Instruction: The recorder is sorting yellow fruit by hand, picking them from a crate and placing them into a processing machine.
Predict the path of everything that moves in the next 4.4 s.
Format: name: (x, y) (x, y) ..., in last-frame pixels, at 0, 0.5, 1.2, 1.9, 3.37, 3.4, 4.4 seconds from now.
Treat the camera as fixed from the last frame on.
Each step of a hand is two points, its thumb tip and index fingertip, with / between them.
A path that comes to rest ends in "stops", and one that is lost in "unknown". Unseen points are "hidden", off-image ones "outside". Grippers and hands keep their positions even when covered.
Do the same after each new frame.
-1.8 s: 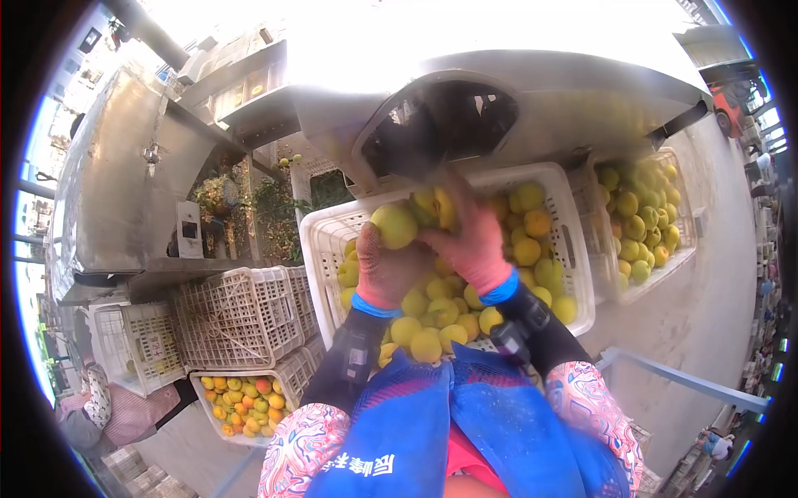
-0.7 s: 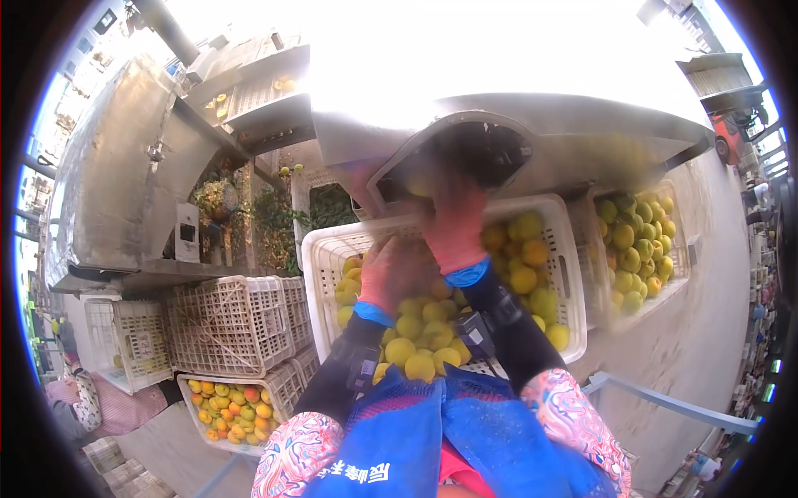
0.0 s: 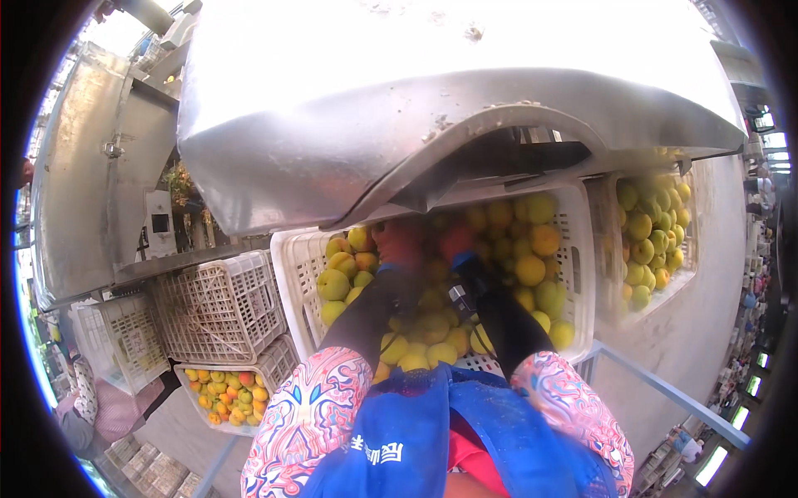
yellow peach: hidden (418, 245) (401, 234) (443, 194) hidden hidden hidden
yellow peach: hidden hidden hidden hidden (440, 252) (441, 255) (449, 207)
left hand: (412, 228)/(397, 223) (409, 258)/(429, 227) (349, 221)/(421, 216) (439, 256)/(436, 239) (430, 241)/(451, 217) (426, 240)/(448, 218) (396, 205)/(440, 202)
right hand: (431, 232)/(443, 222) (452, 265)/(466, 204) (420, 154)/(462, 111) (414, 205)/(480, 158) (441, 276)/(454, 222) (435, 280)/(450, 221) (437, 221)/(476, 178)

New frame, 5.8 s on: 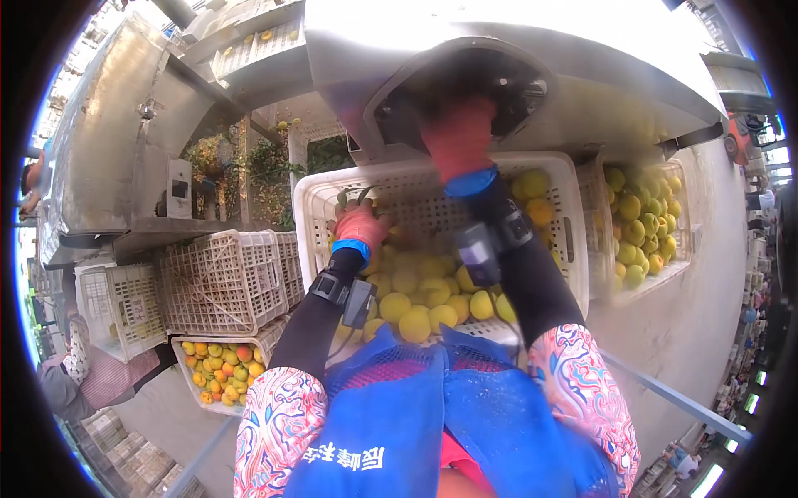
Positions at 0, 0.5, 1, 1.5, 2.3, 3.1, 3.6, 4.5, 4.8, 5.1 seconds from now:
yellow-green peach: hidden hidden (435, 209) (429, 180) hidden hidden hidden hidden hidden hidden
yellow peach: hidden hidden (435, 235) (424, 253) (405, 149) hidden hidden hidden hidden hidden
green peach: hidden hidden hidden (415, 225) (402, 203) (421, 181) (426, 148) hidden hidden hidden
yellow peach: hidden hidden (411, 219) (381, 233) (366, 212) (375, 208) (370, 191) (425, 160) hidden hidden
yellow-green peach: hidden hidden (410, 252) (386, 273) (375, 255) (392, 261) (391, 240) (419, 246) (409, 203) (403, 192)
left hand: (390, 216)/(369, 204) (369, 248)/(367, 234) (418, 253)/(422, 217) (349, 227)/(395, 216) (327, 209)/(389, 188) (323, 198)/(397, 170) (316, 179)/(390, 162) (387, 178)/(431, 178) (378, 182)/(408, 169) (401, 200)/(419, 175)
right hand: (421, 109)/(435, 101) (399, 241)/(404, 233) (440, 232)/(433, 216) (425, 200)/(444, 144) (391, 163)/(411, 125) (431, 191)/(437, 154) (415, 166)/(440, 124) (408, 176)/(433, 135) (422, 116)/(433, 99) (395, 212)/(418, 156)

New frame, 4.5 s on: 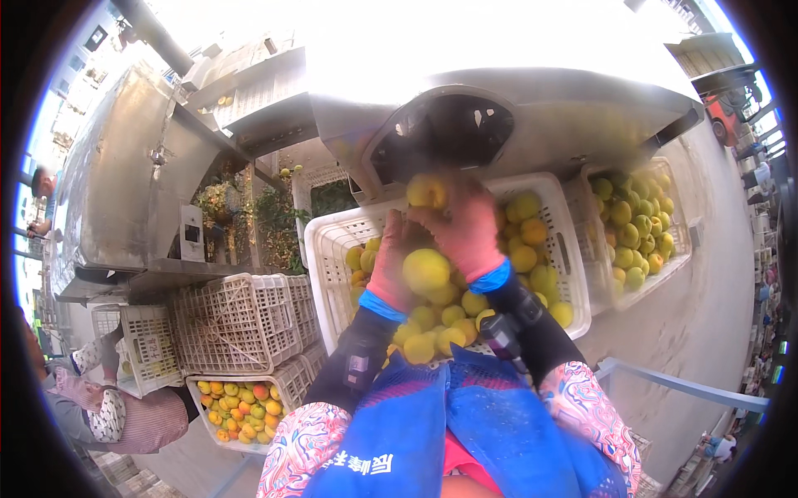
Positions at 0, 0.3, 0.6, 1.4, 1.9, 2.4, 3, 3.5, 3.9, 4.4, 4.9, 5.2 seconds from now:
yellow-green peach: (426, 271) (414, 233) (408, 223) hidden hidden hidden hidden hidden hidden hidden hidden hidden
yellow peach: hidden hidden hidden hidden hidden (453, 241) (420, 199) (417, 167) hidden hidden hidden hidden
yellow peach: hidden hidden hidden hidden hidden (427, 242) (417, 230) (407, 216) (407, 219) (422, 187) (422, 174) hidden
yellow-green peach: hidden hidden hidden hidden hidden (399, 256) (382, 235) (373, 242) (373, 240) (383, 241) (390, 233) (390, 224)
left hand: (393, 211)/(433, 209) (386, 216)/(412, 203) (407, 229)/(422, 207) (452, 296)/(442, 273) (441, 308)/(439, 284) (378, 256)/(420, 239) (343, 239)/(387, 211) (329, 244)/(381, 206) (321, 241)/(382, 209) (329, 238)/(385, 210) (348, 229)/(392, 205) (379, 226)/(402, 209)
right hand: (412, 208)/(432, 169) (422, 153)/(430, 137) (402, 241)/(420, 189) (443, 170)/(437, 152) (447, 269)/(441, 255) (452, 266)/(444, 204) (421, 221)/(424, 160) (417, 183)/(425, 138) (414, 236)/(408, 190) (417, 194)/(444, 147) (414, 188)/(438, 144) (416, 153)/(441, 122)

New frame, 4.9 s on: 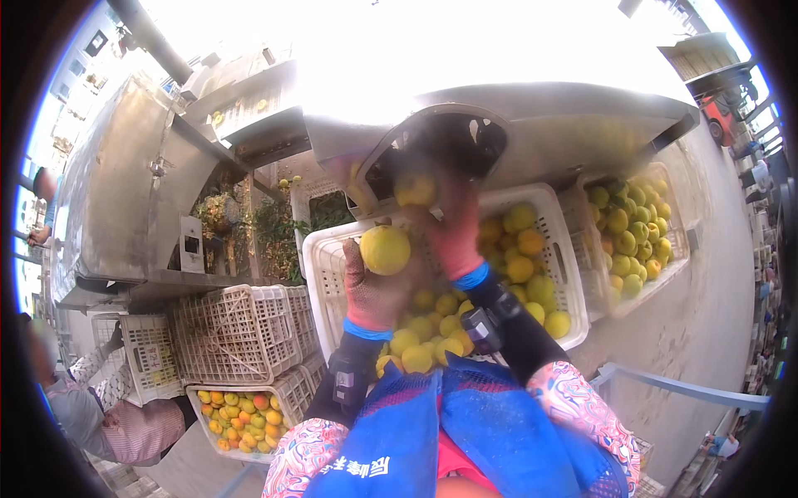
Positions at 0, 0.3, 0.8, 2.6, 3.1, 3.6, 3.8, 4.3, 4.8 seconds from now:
yellow-green peach: (385, 249) (385, 240) (393, 234) hidden hidden hidden hidden hidden hidden
yellow peach: hidden hidden hidden (405, 261) (448, 213) (413, 205) (413, 193) hidden hidden
orange-yellow peach: hidden hidden hidden hidden hidden (384, 226) (387, 226) (390, 230) (415, 203)
yellow-green peach: hidden hidden hidden hidden hidden (395, 263) (396, 263) (397, 271) (416, 263)
left hand: (344, 246)/(387, 221) (374, 243)/(396, 224) (409, 253)/(408, 225) (383, 274)/(379, 261) (413, 273)/(413, 255) (363, 238)/(399, 221) (377, 240)/(404, 219) (360, 228)/(409, 227) (389, 211)/(419, 210)
right hand: (407, 204)/(431, 160) (410, 168)/(434, 136) (396, 266)/(402, 202) (397, 273)/(401, 265) (446, 223)/(450, 182) (414, 216)/(417, 169) (411, 203)/(420, 159) (410, 167)/(415, 143) (405, 216)/(419, 181)

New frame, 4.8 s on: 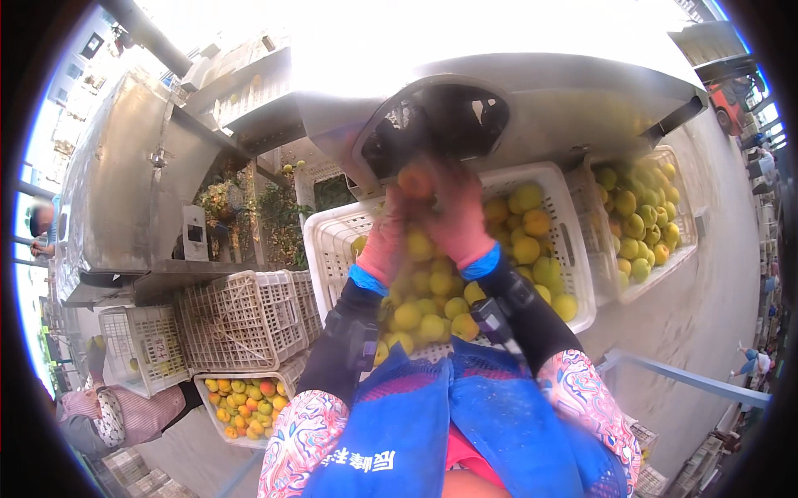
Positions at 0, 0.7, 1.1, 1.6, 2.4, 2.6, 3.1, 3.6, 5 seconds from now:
yellow-green peach: (419, 244) (399, 214) (420, 200) hidden hidden hidden hidden hidden hidden
golden peach: hidden hidden hidden hidden (429, 232) (424, 230) (422, 182) (409, 167) hidden
yellow-green peach: hidden hidden hidden hidden (393, 231) (390, 235) (384, 213) (384, 221) hidden
left hand: (390, 190)/(422, 190) (386, 202)/(403, 192) (393, 211)/(403, 187) (413, 232)/(406, 219) (386, 226)/(407, 216) (363, 233)/(404, 208) (341, 207)/(408, 190) (346, 214)/(408, 201) (431, 269)/(428, 253)
right hand: (407, 195)/(420, 159) (415, 148)/(420, 118) (412, 224)/(430, 171) (408, 140)/(426, 113) (431, 227)/(429, 215) (428, 250)/(432, 209) (406, 209)/(432, 153) (402, 177)/(422, 128) (444, 203)/(439, 185)

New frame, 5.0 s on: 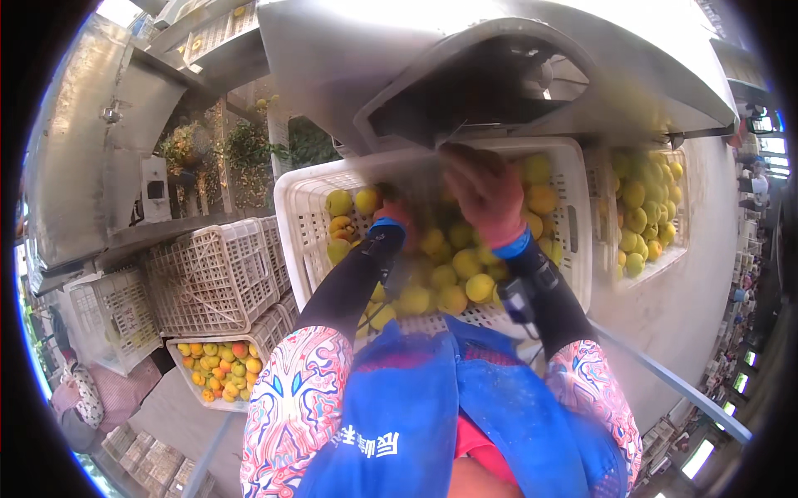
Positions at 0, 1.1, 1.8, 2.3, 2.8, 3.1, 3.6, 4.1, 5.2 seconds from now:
yellow peach: hidden hidden (408, 199) (428, 182) hidden hidden hidden hidden hidden
blushed yellow peach: hidden hidden (388, 237) (418, 256) (402, 194) (406, 188) hidden hidden hidden
left hand: (413, 228)/(410, 208) (404, 229)/(403, 201) (394, 201)/(409, 193) (446, 252)/(431, 180) (383, 193)/(403, 164) (401, 180)/(396, 148) (388, 250)/(392, 224) (413, 238)/(407, 219) (307, 202)/(379, 169)
right hand: (450, 171)/(446, 148) (403, 143)/(435, 96) (434, 222)/(438, 180) (403, 206)/(451, 128) (406, 114)/(424, 72) (392, 219)/(415, 141) (427, 88)/(433, 61) (407, 209)/(424, 191) (428, 86)/(467, 50)

